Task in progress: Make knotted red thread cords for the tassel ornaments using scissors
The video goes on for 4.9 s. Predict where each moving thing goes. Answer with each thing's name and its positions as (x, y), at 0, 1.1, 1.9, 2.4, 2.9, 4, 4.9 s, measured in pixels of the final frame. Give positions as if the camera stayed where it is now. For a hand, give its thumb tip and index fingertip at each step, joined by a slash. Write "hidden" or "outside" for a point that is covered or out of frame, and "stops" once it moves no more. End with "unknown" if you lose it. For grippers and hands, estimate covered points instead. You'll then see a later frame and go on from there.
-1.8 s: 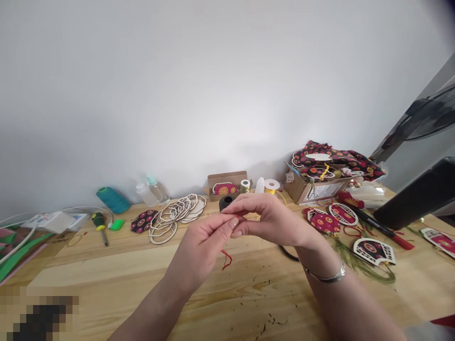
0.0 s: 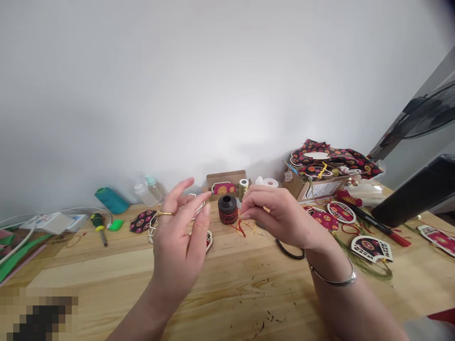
red knotted cord: (240, 224) (216, 256) (211, 260) (201, 257) (201, 257) (202, 257) (201, 243)
black scissors: (288, 249) (288, 249) (292, 235) (260, 231) (262, 241) (251, 236) (259, 225)
left hand: (209, 209)/(214, 195) (230, 217)/(232, 228) (225, 217)/(228, 226) (214, 209)/(219, 215) (212, 211)/(215, 217) (214, 213)/(220, 220) (207, 209)/(211, 208)
right hand: (244, 209)/(245, 222) (258, 202)/(259, 207) (310, 245)/(300, 238) (252, 247)/(248, 240) (242, 258)/(249, 249) (242, 245)/(256, 246) (251, 232)/(257, 241)

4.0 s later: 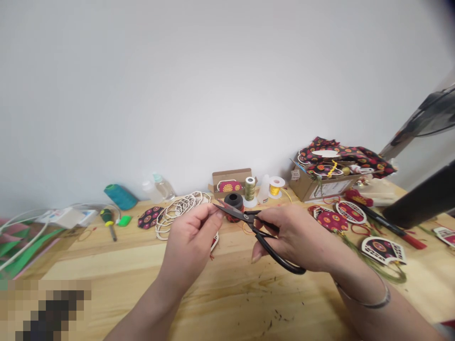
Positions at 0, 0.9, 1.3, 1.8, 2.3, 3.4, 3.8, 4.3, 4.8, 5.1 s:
red knotted cord: (212, 254) (210, 240) (217, 250) (211, 255) (215, 259) (216, 251) (217, 256) (217, 258) (219, 255) (223, 255)
black scissors: (262, 234) (270, 223) (268, 226) (306, 248) (304, 274) stops
left hand: (223, 211)/(229, 218) (216, 206)/(220, 206) (226, 208)/(231, 206) (221, 208)/(225, 206) (233, 214)/(240, 218) (230, 209)/(235, 209) (233, 209)/(236, 215) (230, 211)/(238, 218) (231, 210)/(239, 223) (232, 207)/(242, 217)
right hand: (251, 243)/(265, 244) (260, 230)/(266, 239) (258, 234)/(264, 241) (305, 245)/(314, 249) (267, 204)/(259, 207) (238, 203)/(243, 207) (227, 217)/(230, 222) (229, 213)/(230, 205) (231, 209)/(230, 212) (233, 203)/(237, 215)

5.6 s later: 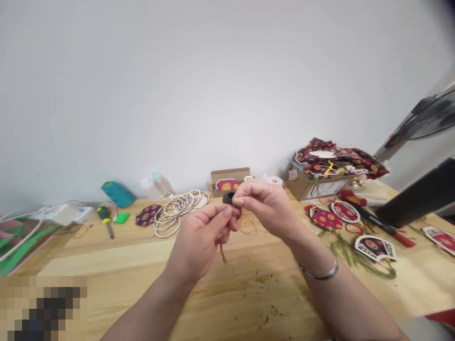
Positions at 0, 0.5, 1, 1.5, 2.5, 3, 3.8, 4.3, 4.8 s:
red knotted cord: (222, 250) (221, 252) (254, 199) (256, 198) (239, 248) (237, 250) (223, 242) (218, 252) (215, 254)
black scissors: (299, 267) (299, 267) (299, 267) (299, 267) (299, 267) (299, 267) (299, 267) (306, 255) (307, 254)
left hand: (234, 208)/(236, 220) (236, 211)/(238, 226) (245, 213)/(248, 220) (253, 225)/(262, 239) (243, 212)/(243, 215) (244, 213)/(246, 220) (231, 211)/(236, 217) (234, 212)/(237, 219) (231, 210)/(237, 214)
right hand: (234, 198)/(235, 205) (232, 204)/(238, 210) (280, 168)/(282, 179) (261, 180)/(264, 188) (246, 322)/(250, 327) unknown

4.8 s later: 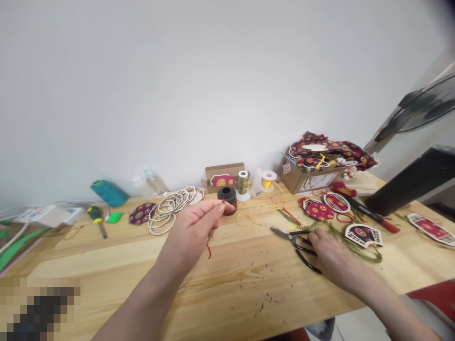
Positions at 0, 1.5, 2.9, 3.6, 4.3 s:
red knotted cord: (209, 247) (213, 244) (211, 242) (210, 242) (199, 189)
black scissors: (299, 243) (271, 218) (272, 224) (266, 222) (272, 240)
left hand: (224, 204)/(231, 209) (227, 207)/(231, 217) (228, 210)/(234, 217) (228, 210)/(232, 221) (201, 191)/(210, 196)
right hand: (322, 251)/(308, 245) (279, 228)/(255, 249) (257, 238)/(252, 236) (254, 234)/(260, 239) (269, 257)/(283, 250)

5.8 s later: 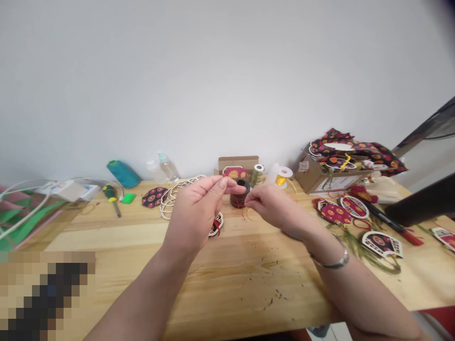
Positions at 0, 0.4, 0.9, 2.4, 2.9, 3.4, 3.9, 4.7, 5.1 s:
red knotted cord: (226, 177) (230, 231) (234, 236) (242, 235) (243, 233) (247, 191) stops
thin red thread piece: (246, 212) (248, 210) (251, 212) (255, 212) (254, 209) (253, 183) hidden hidden hidden
left hand: (228, 179)/(236, 187) (245, 188)/(251, 196) (251, 192)/(254, 214) (251, 190)/(255, 203) (250, 189)/(256, 199) (249, 192)/(253, 197) (246, 195)/(255, 194) stops
right hand: (252, 202)/(249, 211) (257, 194)/(255, 206) (257, 188)/(256, 204) (248, 185)/(252, 195) (249, 183)/(252, 193) (259, 175)/(255, 180) (251, 183)/(248, 192) (252, 184)/(249, 194) (254, 183)/(252, 193)

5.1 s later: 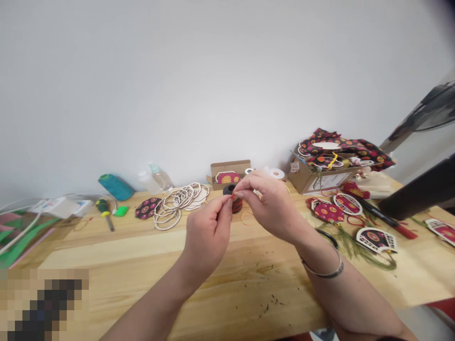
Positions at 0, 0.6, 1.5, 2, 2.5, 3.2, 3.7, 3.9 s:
red knotted cord: (232, 197) (224, 234) (230, 196) (231, 196) (232, 195) (232, 196) (225, 230) (225, 233)
left hand: (230, 203)/(239, 200) (227, 196)/(229, 210) (229, 201)/(237, 205) (231, 202)/(240, 203) (230, 202)/(240, 202) (231, 202)/(242, 202) (228, 197)/(233, 207) (228, 196)/(229, 211)
right hand: (239, 189)/(237, 199) (233, 191)/(228, 189) (234, 191)/(232, 195) (234, 190)/(235, 199) (239, 185)/(236, 195) (237, 188)/(237, 199) (237, 183)/(232, 186) (230, 195)/(227, 191)

